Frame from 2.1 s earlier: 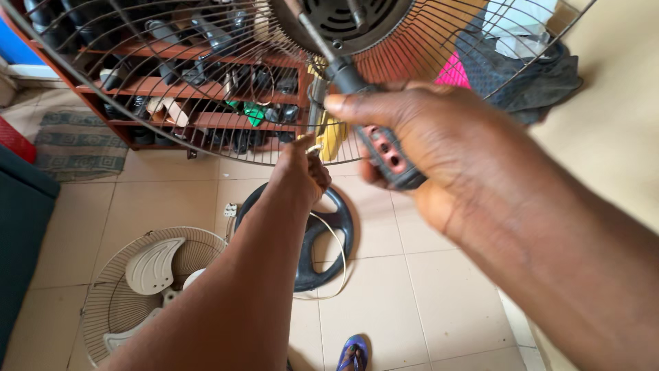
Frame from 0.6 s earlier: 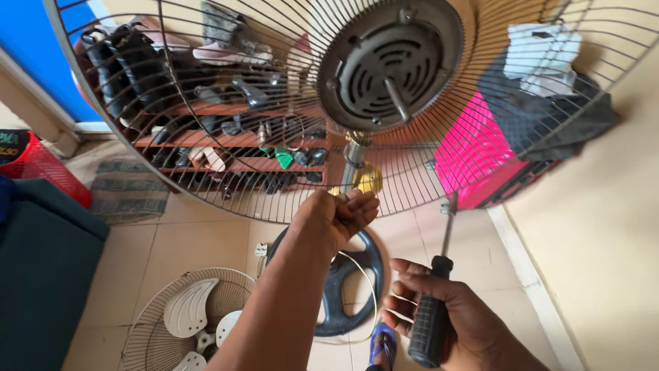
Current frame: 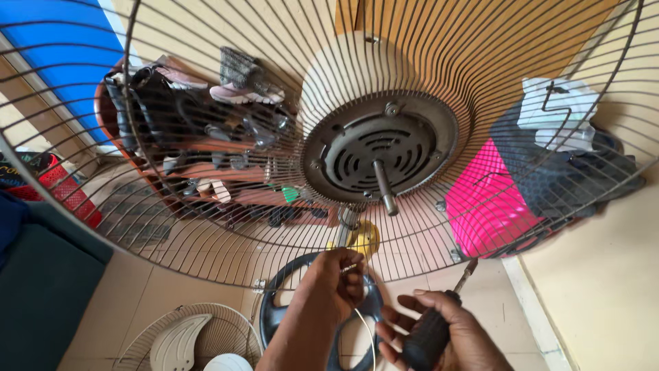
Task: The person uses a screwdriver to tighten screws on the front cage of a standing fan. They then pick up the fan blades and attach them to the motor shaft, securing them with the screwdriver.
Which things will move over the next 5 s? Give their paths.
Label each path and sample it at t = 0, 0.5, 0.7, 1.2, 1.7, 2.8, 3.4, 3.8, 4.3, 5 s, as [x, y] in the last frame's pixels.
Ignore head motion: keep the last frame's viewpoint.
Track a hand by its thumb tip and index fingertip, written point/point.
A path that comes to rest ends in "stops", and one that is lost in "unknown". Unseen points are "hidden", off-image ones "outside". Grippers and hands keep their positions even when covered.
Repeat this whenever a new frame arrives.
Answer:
black and red screwdriver: [445, 307] [425, 294] [433, 298] [468, 340] [465, 275] [444, 283] stops
small metal screw: hidden hidden hidden hidden hidden hidden hidden hidden [376, 226] [370, 188]
left hand: [350, 256]/[348, 263] [338, 273]/[339, 287] [330, 266]/[328, 276] [318, 258]/[328, 276] [314, 256]/[327, 276] [365, 264]/[369, 273] [379, 217]/[383, 219] [374, 203]/[384, 205] [376, 225]/[384, 228] [376, 188]/[379, 202]
right hand: [421, 297]/[407, 304] [407, 285]/[408, 287] [411, 284]/[388, 284] [448, 360]/[436, 338] [445, 265]/[445, 259] [432, 263]/[425, 263] stops

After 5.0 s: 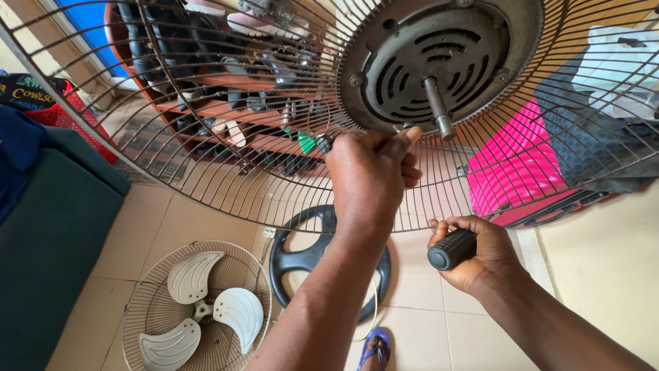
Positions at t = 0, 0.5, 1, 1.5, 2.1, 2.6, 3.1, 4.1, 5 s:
black and red screwdriver: [461, 241] [461, 242] [462, 242] [462, 243] [462, 242] [465, 245] [462, 246] [487, 291] [471, 254]
left hand: [413, 128]/[413, 147] [412, 139]/[411, 157] [423, 129]/[420, 153] [415, 137]/[415, 155] [411, 132]/[410, 150] [412, 126]/[410, 145] [403, 127]/[414, 126] [406, 122]/[409, 129] [411, 126]/[409, 135]
right hand: [453, 223]/[441, 222] [451, 221]/[436, 223] [451, 222]/[439, 223] [450, 222]/[436, 223] [452, 223]/[439, 224] [453, 224]/[441, 224] [452, 223]/[445, 220] [492, 310]/[491, 287] [472, 291]/[477, 237]

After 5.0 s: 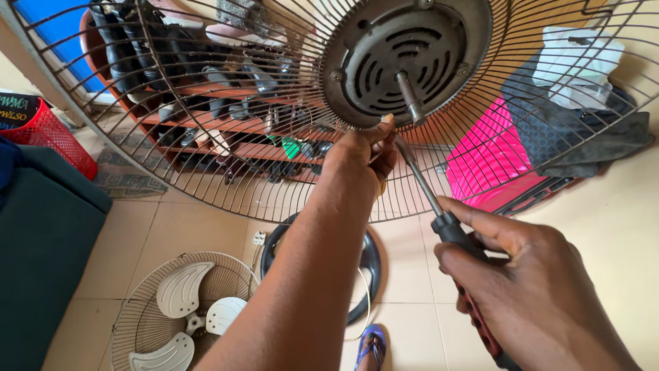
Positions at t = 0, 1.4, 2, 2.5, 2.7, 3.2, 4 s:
black and red screwdriver: [448, 229] [438, 223] [433, 229] [441, 226] [445, 228] [437, 234] [431, 230]
left hand: [390, 123]/[389, 131] [390, 158]/[412, 163] [418, 160]/[422, 170] [403, 155]/[416, 160] [375, 138]/[393, 141] [376, 125]/[390, 126] [378, 120]/[390, 122]
right hand: [450, 260]/[453, 214] [435, 246]/[440, 244] [426, 262]/[432, 268] [433, 260]/[435, 259] [434, 261]/[440, 263] [428, 266]/[437, 271] [425, 241]/[417, 240]

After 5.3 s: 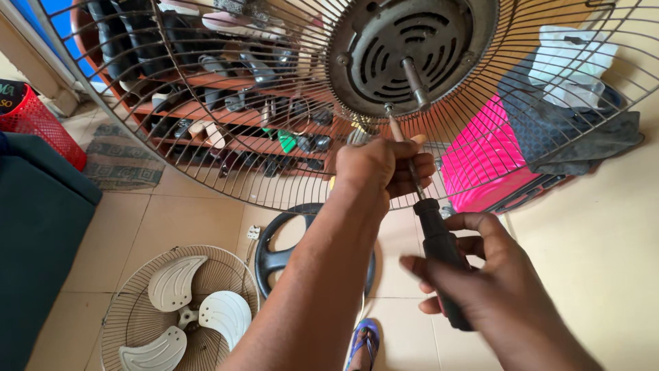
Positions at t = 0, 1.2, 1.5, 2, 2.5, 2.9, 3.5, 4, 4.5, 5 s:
black and red screwdriver: [428, 214] [429, 204] [428, 208] [435, 200] [423, 204] [421, 209] [427, 208] [431, 203] [432, 208] [437, 222]
left hand: [415, 139]/[416, 148] [425, 142]/[417, 157] [426, 158]/[420, 164] [423, 150]/[397, 166] [419, 154]/[394, 158] [413, 152]/[400, 165] [414, 149]/[416, 154] [417, 140]/[417, 148] [421, 149]/[405, 164] [418, 158]/[417, 164]
right hand: [418, 252]/[437, 239] [463, 211]/[439, 228] [433, 224]/[432, 233] [461, 213]/[438, 220] [445, 214]/[423, 236] [431, 226]/[421, 234] [448, 223]/[424, 233] [462, 211]/[426, 222] [453, 230]/[445, 231] [463, 252]/[444, 257]

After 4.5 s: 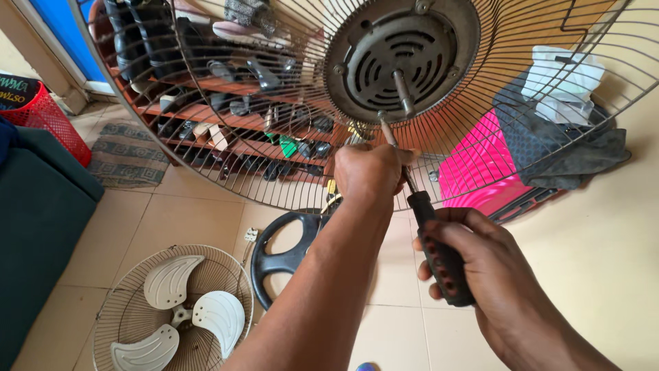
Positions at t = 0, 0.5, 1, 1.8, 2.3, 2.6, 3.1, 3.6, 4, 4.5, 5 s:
black and red screwdriver: [421, 206] [426, 221] [473, 177] [490, 123] [526, 95] [512, 110] [502, 101] [499, 96] [489, 102] [501, 101] [541, 82]
left hand: [414, 150]/[397, 165] [410, 159]/[409, 165] [456, 73]/[447, 101] [471, 31]/[467, 51] outside/[497, 21] [489, 21]/[473, 45] [470, 32]/[475, 47] [459, 40]/[482, 47] [474, 43]/[479, 53] [388, 88]/[382, 121] outside
right hand: [440, 227]/[432, 230] [449, 249]/[431, 256] [483, 235]/[475, 200] [529, 156]/[488, 152] [569, 116]/[511, 142] [519, 148]/[520, 138] [554, 100]/[508, 121] [530, 121]/[503, 143] [496, 151]/[524, 140] [500, 148]/[527, 109] [544, 125]/[572, 77]

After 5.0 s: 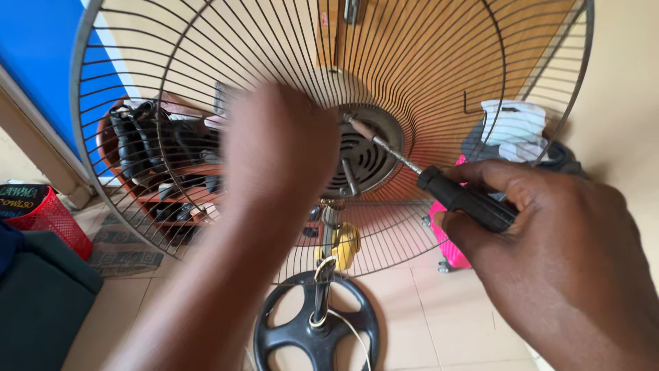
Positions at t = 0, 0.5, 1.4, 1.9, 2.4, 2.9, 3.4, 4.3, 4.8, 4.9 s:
black and red screwdriver: [432, 180] [427, 189] [430, 192] [423, 195] [416, 190] [431, 182] [428, 186] [449, 200] [428, 191] [424, 192]
standing fan with wire cage: [348, 153] [352, 143] [360, 153] [367, 162] [367, 164] [365, 161] [356, 159] [367, 162] stops
left hand: [318, 109]/[295, 102] outside outside outside outside outside outside outside outside outside/[374, 4]
right hand: [440, 214]/[455, 174] [439, 241]/[457, 204] [427, 223]/[446, 202] [424, 228]/[432, 196] [415, 210]/[431, 200] [443, 210]/[449, 209] [421, 202]/[435, 190] [449, 240]/[465, 191] [434, 234]/[447, 189] [433, 235]/[442, 192]

